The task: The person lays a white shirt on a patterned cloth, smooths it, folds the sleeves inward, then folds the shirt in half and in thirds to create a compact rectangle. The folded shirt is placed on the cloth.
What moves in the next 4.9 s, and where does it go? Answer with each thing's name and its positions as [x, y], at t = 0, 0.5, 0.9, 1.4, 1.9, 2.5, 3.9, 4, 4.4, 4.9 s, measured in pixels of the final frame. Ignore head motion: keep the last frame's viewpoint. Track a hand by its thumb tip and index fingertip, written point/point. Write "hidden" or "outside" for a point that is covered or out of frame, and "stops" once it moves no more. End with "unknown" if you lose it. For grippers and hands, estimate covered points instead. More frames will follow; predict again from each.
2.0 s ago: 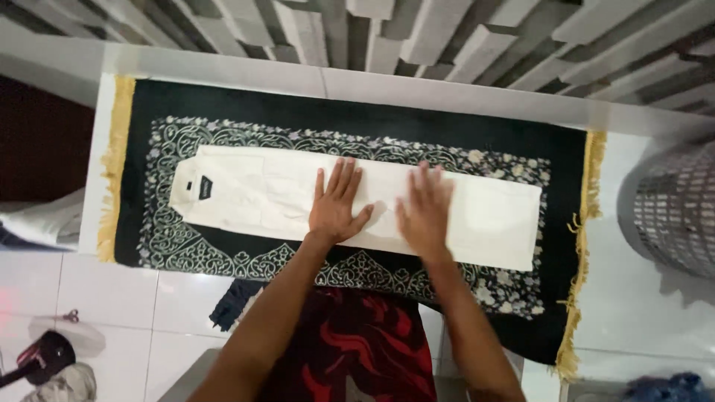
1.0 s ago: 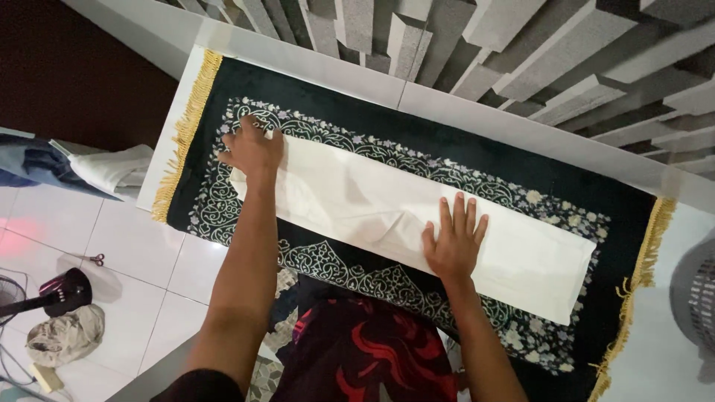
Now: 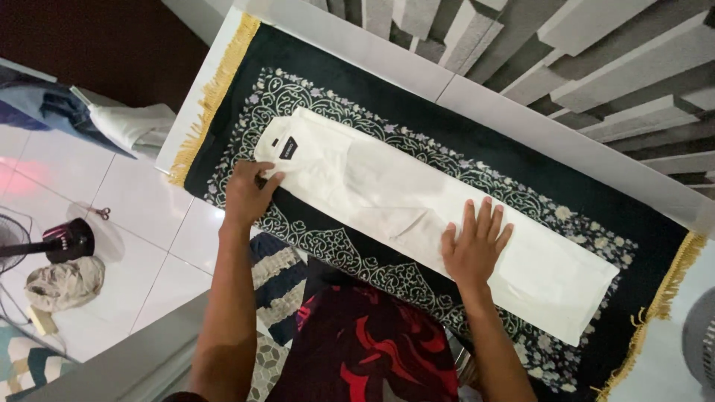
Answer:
left hand: [280, 174]/[270, 167] [274, 184]/[268, 168] [297, 176]/[287, 170] [317, 176]/[306, 165] [301, 185]/[290, 173] [319, 193]/[302, 155] [369, 205]/[325, 152] [395, 209]/[368, 160] [445, 220]/[460, 196] [422, 202]/[423, 172]
right hand: [451, 227]/[469, 202] [450, 227]/[468, 203] [407, 223]/[416, 200] [372, 191]/[367, 192] [356, 205]/[359, 193] [391, 230]/[390, 220] [522, 277]/[559, 269] [499, 257]/[535, 245] [492, 239]/[522, 220] [541, 259]/[575, 246]

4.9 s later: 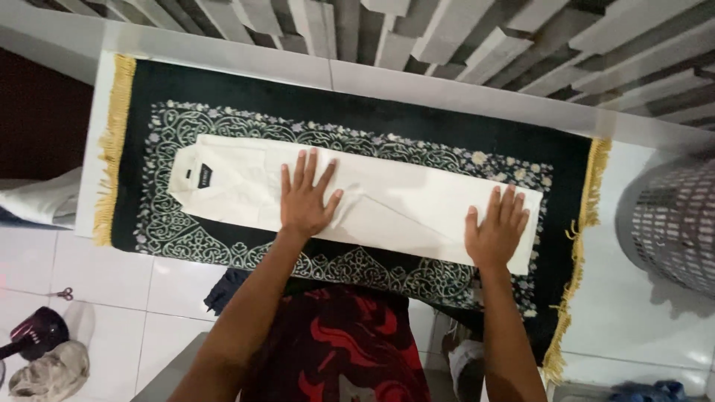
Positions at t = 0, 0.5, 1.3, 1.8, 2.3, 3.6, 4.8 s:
white shirt: [357, 203] [361, 201] [345, 202] [387, 202] [405, 204] [402, 196] [403, 196]
left hand: [340, 191]/[334, 162] [238, 165]/[217, 141] [210, 199]/[213, 184] [287, 208]/[290, 181] [336, 208]/[335, 163] [286, 221]/[287, 214] [313, 188]/[308, 156]
right hand: [471, 209]/[495, 187] [458, 203]/[482, 184] [229, 187]/[239, 154] [357, 165]/[330, 135] [435, 209]/[415, 184] [304, 135]/[307, 133] [323, 188]/[330, 160]

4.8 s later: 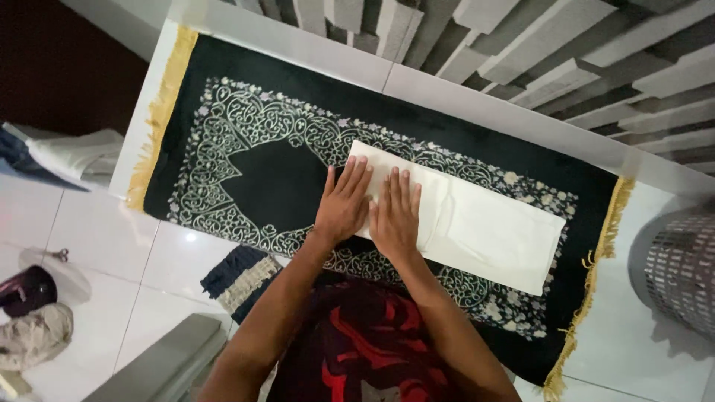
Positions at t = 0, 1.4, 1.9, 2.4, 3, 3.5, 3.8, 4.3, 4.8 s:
left hand: [366, 198]/[369, 168] [370, 171]/[362, 146] [353, 207]/[355, 181] [359, 156]/[357, 153] [355, 133]/[350, 133] [357, 138]/[348, 133] [344, 198]/[336, 190] [329, 234]/[329, 224] [397, 200]/[405, 171]
right hand: [374, 199]/[388, 175] [406, 206]/[421, 178] [400, 205]/[417, 179] [403, 204]/[420, 177] [403, 204]/[418, 177] [405, 205]/[421, 179] [404, 205]/[421, 178] [404, 207]/[419, 179] [401, 207]/[406, 183]

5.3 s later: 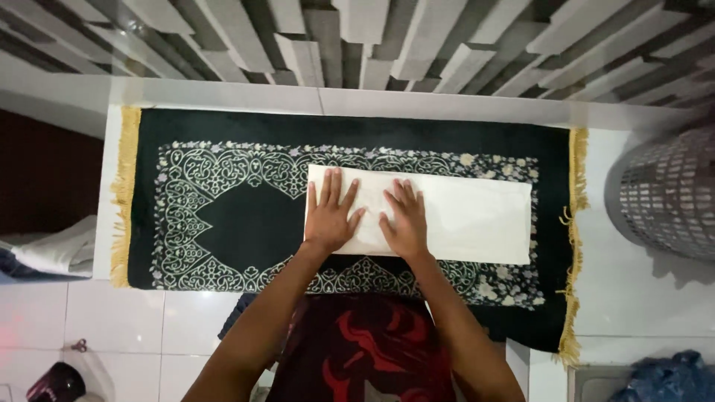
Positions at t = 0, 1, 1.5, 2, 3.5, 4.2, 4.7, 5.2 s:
white shirt: [419, 216] [415, 212] [423, 203] [383, 198] [355, 201] [351, 199] [350, 202] [356, 200]
left hand: [363, 210]/[356, 179] [415, 219]/[415, 195] [432, 215]/[440, 197] [367, 187]/[389, 180] [313, 171]/[309, 170] [312, 169]/[311, 168] [306, 173]/[295, 169] [346, 199]/[337, 171]
right hand: [383, 213]/[385, 189] [510, 223]/[523, 223] [518, 213]/[527, 220] [376, 217]/[386, 214] [415, 176]/[419, 158] [397, 169]/[401, 164] [410, 159]/[406, 151] [385, 193]/[390, 167]

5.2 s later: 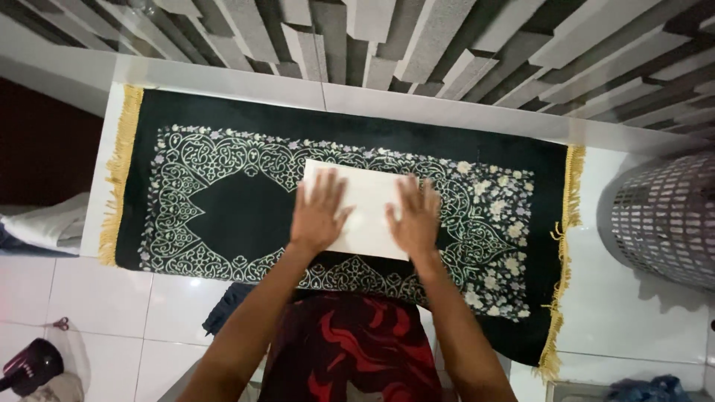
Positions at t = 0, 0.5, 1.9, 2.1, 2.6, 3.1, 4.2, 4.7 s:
left hand: [350, 207]/[343, 179] [367, 216]/[365, 188] [356, 218]/[354, 185] [370, 225]/[373, 197] [374, 221]/[376, 195] [375, 222]/[377, 196] [350, 218]/[336, 179] [361, 204]/[346, 173]
right hand: [389, 205]/[397, 180] [372, 215]/[376, 190] [389, 259]/[391, 222] [407, 252]/[397, 242] [415, 254]/[410, 233] [419, 256]/[431, 240] [400, 209]/[414, 187] [381, 202]/[386, 181]

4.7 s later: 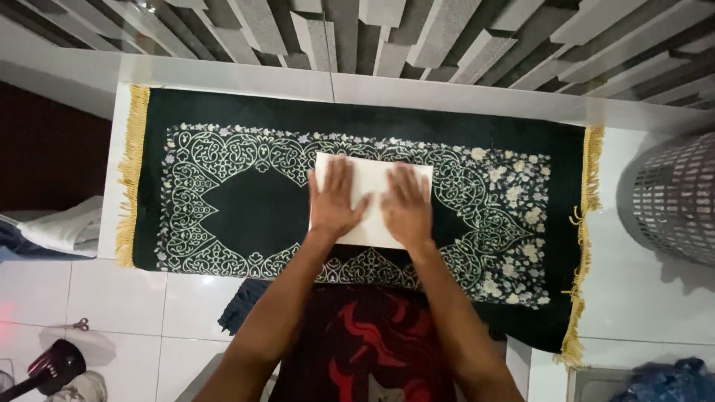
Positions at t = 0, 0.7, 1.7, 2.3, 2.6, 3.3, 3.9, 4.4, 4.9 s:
white shirt: [371, 202] [362, 205] [363, 202] [357, 202] [355, 202] [355, 206] [357, 201] [354, 197] [350, 195]
left hand: [365, 196]/[348, 166] [379, 238]/[350, 202] [321, 154]/[324, 148] [352, 193]/[337, 163] [354, 207]/[346, 175] [318, 189]/[304, 164] [332, 188]/[318, 163] [351, 223]/[345, 194] [320, 234]/[303, 210]
right hand: [386, 193]/[389, 172] [409, 207]/[412, 210] [381, 260]/[386, 255] [398, 204]/[405, 186] [351, 191]/[344, 166] [362, 189]/[365, 160] [369, 168]/[366, 144] [354, 213]/[346, 188] [407, 197]/[409, 173]

